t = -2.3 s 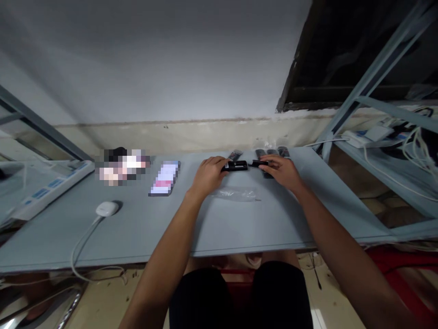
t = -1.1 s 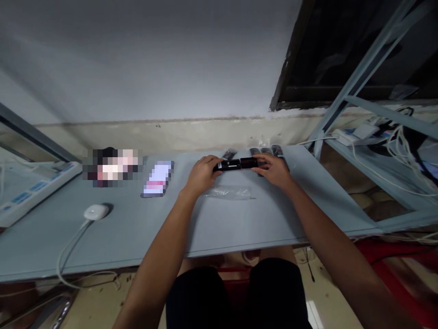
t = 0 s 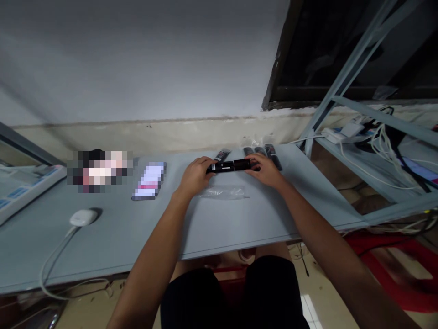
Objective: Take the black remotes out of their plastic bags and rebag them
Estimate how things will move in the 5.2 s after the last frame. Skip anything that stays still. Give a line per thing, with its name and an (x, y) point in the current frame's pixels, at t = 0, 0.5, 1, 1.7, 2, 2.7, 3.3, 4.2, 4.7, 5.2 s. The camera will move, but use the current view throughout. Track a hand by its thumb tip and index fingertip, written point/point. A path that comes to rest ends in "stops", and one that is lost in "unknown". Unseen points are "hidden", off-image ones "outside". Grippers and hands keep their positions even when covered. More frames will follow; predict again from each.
black remote control: (223, 166) (229, 167) (235, 171) (236, 169) (249, 160) (250, 159) (239, 164) (233, 179) (225, 213) (225, 209)
clear plastic bag: (223, 193) (223, 193) (223, 193) (223, 193) (221, 193) (212, 188) (193, 194) (223, 215) (226, 208) (225, 204)
left hand: (212, 173)/(218, 164) (217, 173)/(224, 163) (229, 177)/(237, 169) (232, 175)/(238, 166) (237, 199)/(237, 180) (231, 188)/(231, 176) (231, 179)/(227, 169) (231, 175)/(228, 179) (231, 171)/(228, 173) (230, 167)/(224, 163)
right hand: (246, 171)/(244, 160) (245, 162)/(244, 165) (242, 167)/(248, 171) (242, 172)/(237, 162) (249, 164)/(255, 143) (247, 163)/(265, 140) (234, 167)/(253, 147) (237, 174)/(237, 157) (234, 173)/(236, 180) (233, 176)/(233, 181)

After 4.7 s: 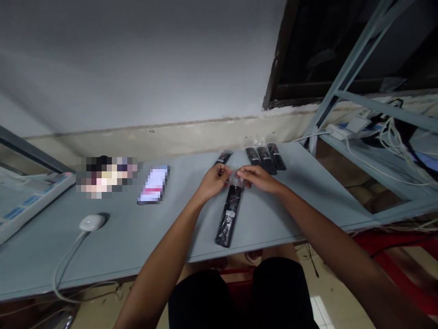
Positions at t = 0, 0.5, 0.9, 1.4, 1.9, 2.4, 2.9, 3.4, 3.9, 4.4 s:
black remote control: (229, 215) (230, 211) (237, 200) (236, 196) (235, 184) (242, 172) (240, 171) (234, 165) stops
clear plastic bag: (230, 210) (230, 206) (237, 197) (237, 193) (237, 182) (243, 170) (240, 168) (234, 163) stops
black remote control: (222, 160) (222, 160) (222, 160) (222, 160) (222, 160) (222, 160) (211, 168) (189, 170) (205, 169) (203, 174)
clear plastic bag: (223, 158) (223, 158) (223, 158) (223, 158) (223, 158) (223, 158) (214, 167) (198, 169) (211, 167) (212, 171)
left hand: (234, 173)/(231, 174) (233, 168)/(226, 165) (236, 173)/(233, 172) (238, 176)/(234, 171) (238, 170)/(238, 163) (237, 161)/(239, 157) (215, 172)/(207, 160) (196, 153)/(191, 144) (192, 150)/(195, 148) (187, 149)/(193, 143)
right hand: (237, 175)/(239, 181) (236, 178)/(237, 182) (239, 175)/(235, 172) (244, 169)/(241, 174) (246, 164)/(244, 163) (241, 183)/(237, 163) (239, 183)/(236, 172) (239, 166)/(234, 168) (241, 169)/(240, 173) (241, 172)/(238, 177)

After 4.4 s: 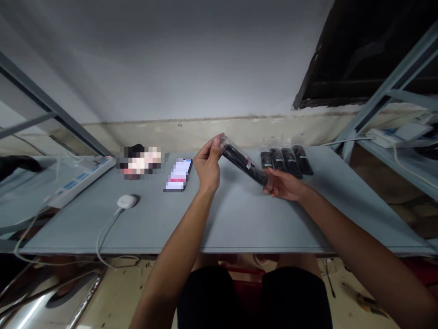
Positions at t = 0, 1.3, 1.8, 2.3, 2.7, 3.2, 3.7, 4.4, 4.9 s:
black remote control: (244, 164) (262, 177) (273, 167) (263, 190) (281, 165) (269, 166) (260, 168) (258, 171) (244, 165)
clear plastic bag: (244, 164) (230, 174) (220, 171) (223, 175) (224, 178) (230, 182) (240, 187) stops
left hand: (217, 141)/(221, 136) (243, 181)/(251, 168) (227, 174)/(230, 158) (233, 179)/(234, 165) (241, 185)/(241, 174) (250, 190)/(253, 182) (265, 196)/(264, 184) (251, 177)/(257, 167) (236, 170)/(241, 161)
right hand: (265, 170)/(261, 175) (269, 179)/(264, 172) (284, 156)/(282, 159) (262, 173)/(260, 173) (280, 155)/(278, 154) (265, 171)/(263, 163) (263, 175)/(266, 166) (263, 173)/(264, 168) (273, 165)/(267, 157)

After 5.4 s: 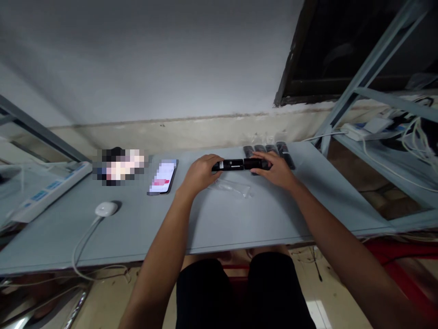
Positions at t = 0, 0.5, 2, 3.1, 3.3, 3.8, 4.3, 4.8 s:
black remote control: (229, 165) (229, 164) (229, 162) (239, 169) (248, 156) (255, 161) (270, 173) (265, 182)
clear plastic bag: (227, 186) (227, 186) (227, 186) (227, 186) (227, 186) (215, 183) (215, 184) (213, 204)
left hand: (219, 171)/(225, 161) (218, 171)/(224, 162) (220, 168)/(225, 159) (235, 174)/(242, 166) (237, 174)/(238, 165) (232, 191)/(236, 179) (236, 193)/(242, 180) (252, 197)/(250, 185)
right hand: (253, 169)/(251, 152) (252, 168)/(252, 153) (253, 162)/(254, 154) (244, 171)/(240, 169) (253, 162)/(253, 164) (253, 165)/(269, 143) (266, 175)/(293, 157) (259, 187)/(286, 169)

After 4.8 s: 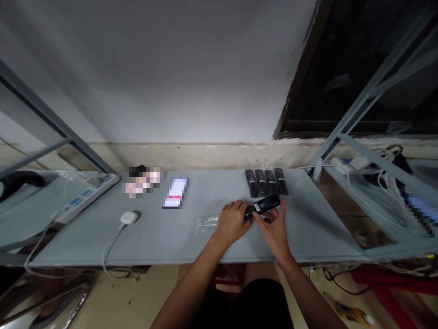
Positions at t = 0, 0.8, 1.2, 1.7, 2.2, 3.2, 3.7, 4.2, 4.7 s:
black remote control: (261, 207) (251, 222) (240, 244) (240, 237) (240, 238) (242, 239) (243, 235) (242, 234) (242, 231)
clear plastic bag: (218, 222) (243, 248) (240, 241) (240, 234) (240, 233) (242, 237) (243, 233) (242, 232) (242, 228)
left hand: (250, 219)/(249, 208) (251, 208)/(248, 213) (246, 205)/(244, 208) (242, 203)/(240, 199) (239, 200)/(237, 196) (238, 209)/(244, 209) (238, 208)/(239, 204) (243, 220)/(243, 222) (243, 216)/(242, 217)
right hand: (256, 212)/(279, 197) (257, 208)/(258, 198) (245, 209)/(247, 216) (249, 202)/(252, 210) (248, 203)/(248, 204) (246, 212)/(247, 213) (244, 214)/(247, 208) (244, 211)/(245, 206) (248, 209)/(245, 213)

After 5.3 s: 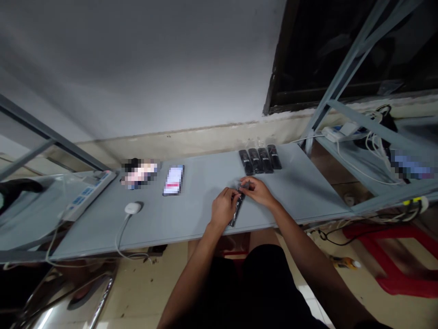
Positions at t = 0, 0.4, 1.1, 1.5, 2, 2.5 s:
black remote control: (237, 207) (238, 205) (239, 194) (230, 173) (231, 167) (231, 167)
clear plastic bag: (237, 205) (238, 203) (239, 192) (230, 171) (231, 166) (231, 166)
left hand: (238, 195)/(239, 196) (239, 196)/(240, 197) (237, 208)/(243, 190) (230, 181)/(234, 169) (211, 167)/(211, 159) (125, 163)/(125, 164)
right hand: (239, 189)/(242, 187) (239, 192)/(241, 186) (246, 183)/(239, 184) stops

